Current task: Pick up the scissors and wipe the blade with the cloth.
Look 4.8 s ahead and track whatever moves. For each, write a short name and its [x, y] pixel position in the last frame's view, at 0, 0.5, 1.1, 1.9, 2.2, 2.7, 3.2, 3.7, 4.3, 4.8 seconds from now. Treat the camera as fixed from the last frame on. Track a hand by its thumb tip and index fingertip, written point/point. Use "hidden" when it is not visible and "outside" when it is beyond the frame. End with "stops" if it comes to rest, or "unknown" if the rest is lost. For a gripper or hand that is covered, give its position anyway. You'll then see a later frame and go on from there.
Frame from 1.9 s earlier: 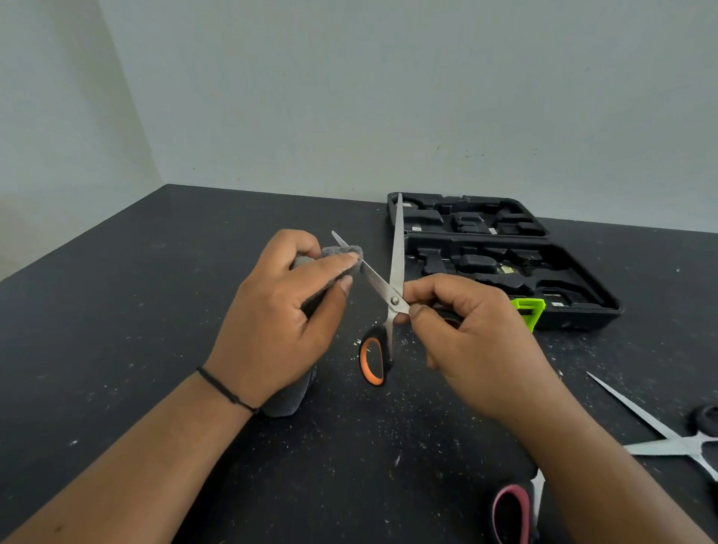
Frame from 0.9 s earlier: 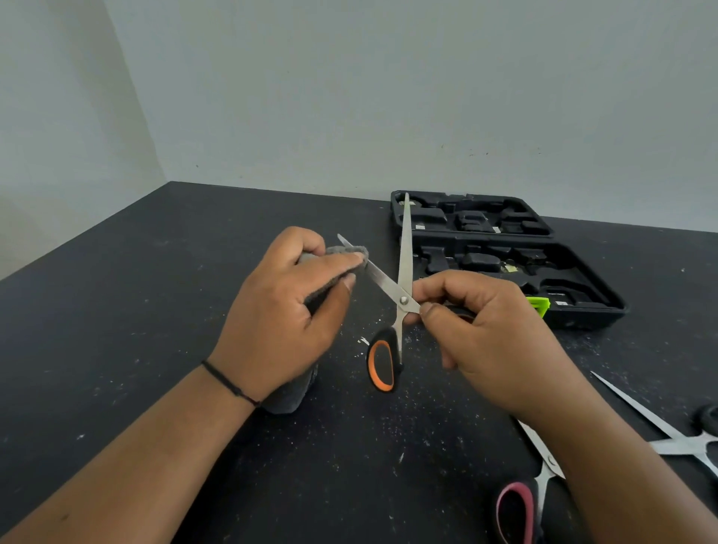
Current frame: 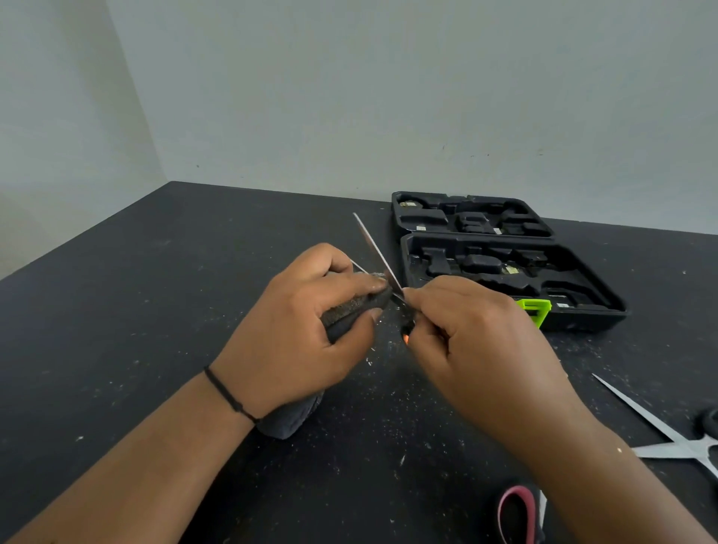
orange and black scissors: [401, 296] [401, 298] [413, 287] [409, 299] [403, 300] [401, 307] [416, 289] [358, 272] [367, 288] [410, 271]
grey cloth: [337, 322] [288, 288] [334, 322] [324, 320] [329, 319] [323, 317] [301, 399] [315, 412] [297, 408] [288, 397]
left hand: [374, 303]/[385, 279] [304, 262]/[313, 251] [374, 291]/[385, 257] [362, 285]/[375, 264] [361, 288]/[372, 270] [358, 286]/[369, 269] [347, 274]/[354, 262] [380, 266]/[387, 309] [393, 292]/[394, 315] [385, 332]/[376, 280]
right hand: [420, 314]/[418, 332] [427, 315]/[416, 327] [426, 303]/[406, 292] [421, 307]/[409, 302] [420, 313]/[404, 312] [414, 316]/[398, 318] [428, 291]/[408, 287] [359, 333]/[367, 307] [385, 309]/[384, 315] [424, 298]/[404, 279]

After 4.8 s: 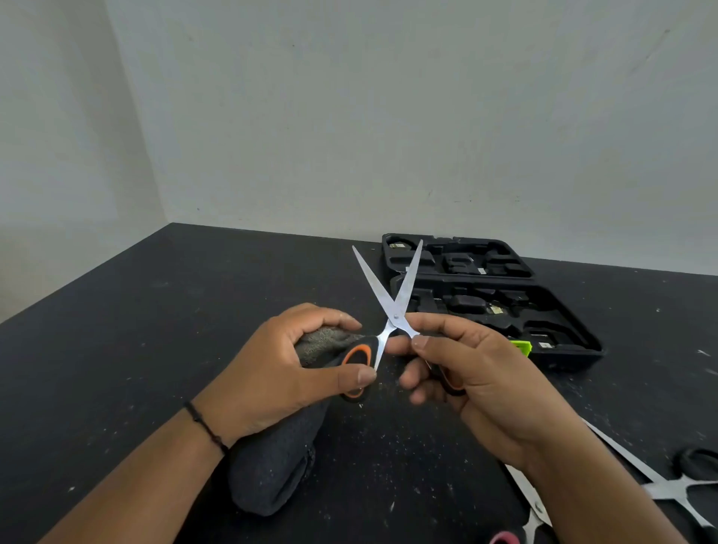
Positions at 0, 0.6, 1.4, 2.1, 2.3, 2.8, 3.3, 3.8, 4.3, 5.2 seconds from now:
orange and black scissors: [396, 319] [398, 333] [384, 332] [384, 334] [382, 329] [385, 337] stops
grey cloth: [280, 443] [287, 435] [346, 378] [354, 345] [330, 370] [344, 382] [343, 375] [348, 384] [333, 371] [333, 373]
left hand: [373, 378]/[366, 326] [350, 323]/[350, 299] [374, 351]/[380, 341] [379, 361]/[382, 357] [358, 349]/[363, 343] [376, 362]/[387, 354] [372, 351]/[381, 342] [378, 357]/[384, 351] [366, 341]/[369, 333] [364, 339]/[370, 329]
right hand: [410, 343]/[391, 325] [412, 346]/[397, 330] [398, 353]/[370, 333] [406, 357]/[379, 337] [406, 353]/[373, 336] [405, 351]/[374, 343] [401, 355]/[370, 345] [406, 351]/[371, 328] [406, 353]/[369, 330] [405, 355]/[370, 335]

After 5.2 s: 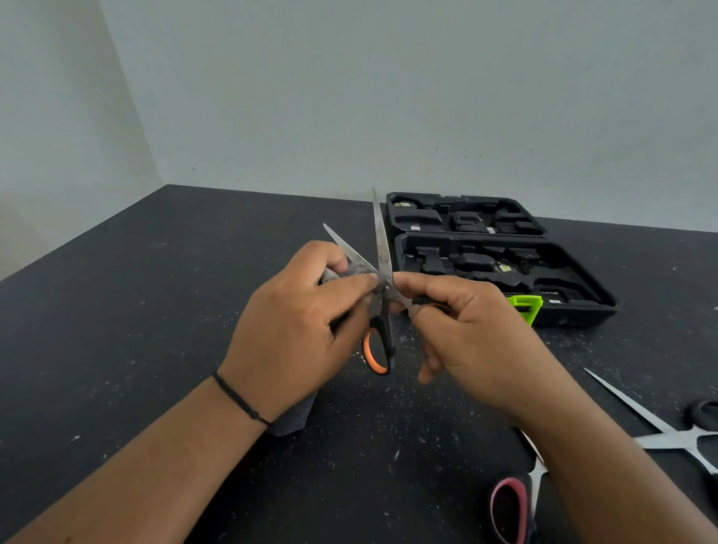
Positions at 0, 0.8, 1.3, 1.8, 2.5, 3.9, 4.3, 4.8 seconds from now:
grey cloth: [335, 325] [328, 313] [343, 326] [339, 317] [337, 328] [322, 306] [336, 321] [318, 304]
left hand: [367, 290]/[373, 281] [352, 282]/[360, 269] [372, 294]/[377, 286] [365, 285]/[371, 274] [370, 293]/[377, 283] [348, 277]/[355, 264] [360, 284]/[366, 274] [340, 270]/[345, 256]

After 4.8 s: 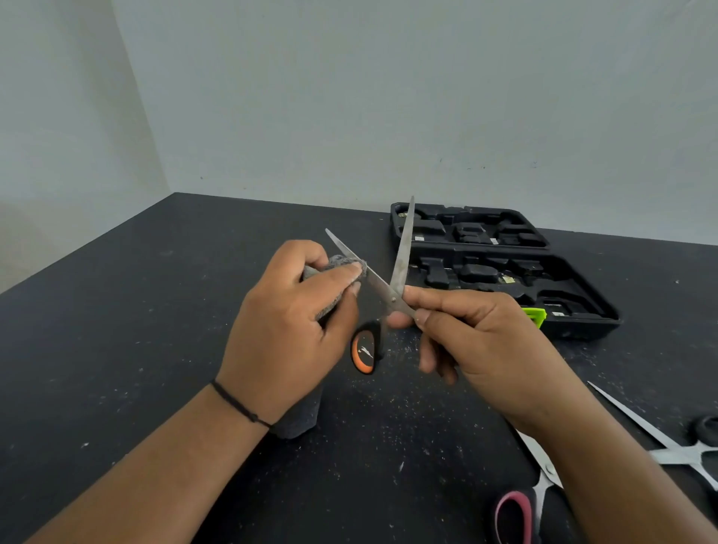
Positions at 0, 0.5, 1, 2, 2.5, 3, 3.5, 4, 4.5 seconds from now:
grey cloth: [325, 315] [331, 322] [325, 318] [329, 320] [308, 304] [311, 310] [296, 300] [306, 301] [321, 300]
left hand: [347, 282]/[352, 268] [352, 288]/[360, 273] [348, 287]/[357, 274] [351, 285]/[357, 271] [330, 269]/[334, 256] [333, 271]/[337, 260] [319, 262]/[324, 250] [327, 268]/[331, 253] [344, 275]/[345, 256]
right hand: [417, 311]/[390, 292] [417, 309]/[388, 294] [419, 308]/[392, 294] [417, 310]/[389, 296] [420, 314]/[388, 312] [417, 313]/[388, 315] [412, 317]/[386, 319] [416, 316]/[385, 311] [414, 314]/[385, 296]

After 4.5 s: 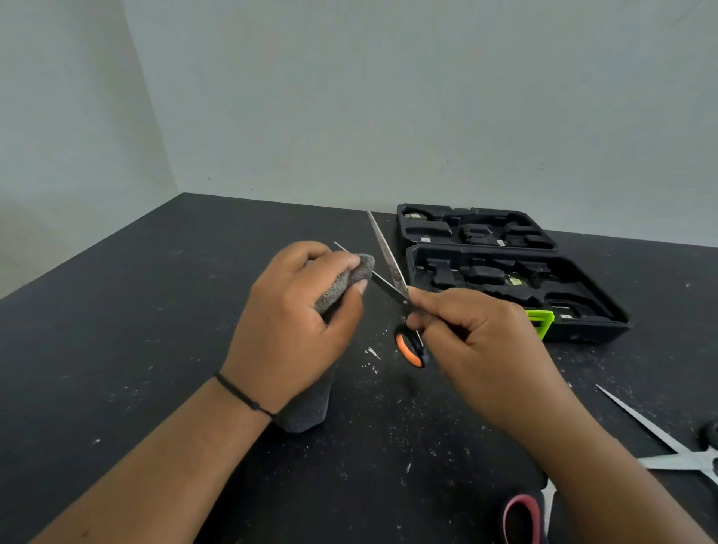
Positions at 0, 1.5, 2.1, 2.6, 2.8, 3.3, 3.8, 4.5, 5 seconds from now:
orange and black scissors: [406, 301] [423, 291] [409, 307] [405, 317] [407, 300] [385, 289] [348, 265] [342, 270] [363, 312]
grey cloth: [329, 301] [352, 330] [311, 306] [330, 313] [288, 385] [350, 428] [367, 399] [440, 333] [402, 358]
left hand: [352, 276]/[353, 257] [379, 298]/[383, 280] [334, 267]/[337, 256] [355, 288]/[368, 276] [324, 274]/[333, 265] [402, 303]/[403, 320] [367, 269]/[388, 284] [364, 288]/[348, 308] [384, 325]/[361, 335]
right hand: [422, 315]/[393, 297] [446, 312]/[416, 291] [435, 325]/[407, 311] [429, 328]/[398, 321] [430, 316]/[403, 303] [417, 295]/[402, 284] [385, 310]/[365, 304] [454, 257]/[473, 274] [389, 310]/[391, 287]

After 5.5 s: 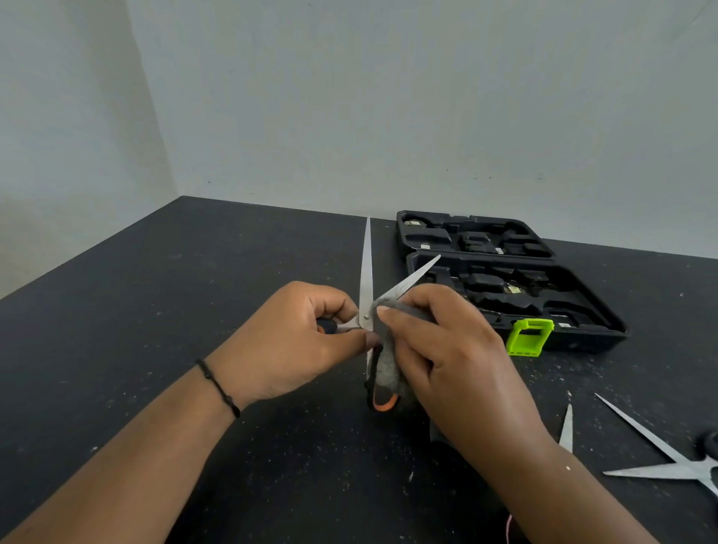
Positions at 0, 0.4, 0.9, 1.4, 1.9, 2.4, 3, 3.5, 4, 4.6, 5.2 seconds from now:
orange and black scissors: [366, 317] [371, 322] [377, 329] [380, 329] [379, 331] [383, 332] [383, 332] [385, 334] [386, 332] [387, 331] [389, 338]
grey cloth: [393, 365] [394, 368] [405, 365] [413, 369] [407, 387] [421, 373] [405, 383] [419, 385] [431, 375] [438, 365] [455, 362]
left hand: [383, 334]/[363, 341] [388, 337]/[363, 346] [392, 343]/[361, 354] [395, 346]/[374, 354] [395, 348]/[378, 354] [395, 348]/[377, 361] [398, 348]/[375, 359] [399, 349]/[383, 362] [402, 347]/[374, 360] [402, 348]/[372, 359] [402, 351]/[365, 370]
right hand: [391, 320]/[385, 314] [401, 323]/[399, 323] [417, 310]/[410, 306] [421, 311]/[422, 321] [407, 327]/[401, 328] [425, 312]/[420, 317] [408, 321]/[410, 336] [420, 317]/[420, 332] [434, 305]/[430, 312] [436, 304]/[448, 320] [452, 295]/[461, 313]

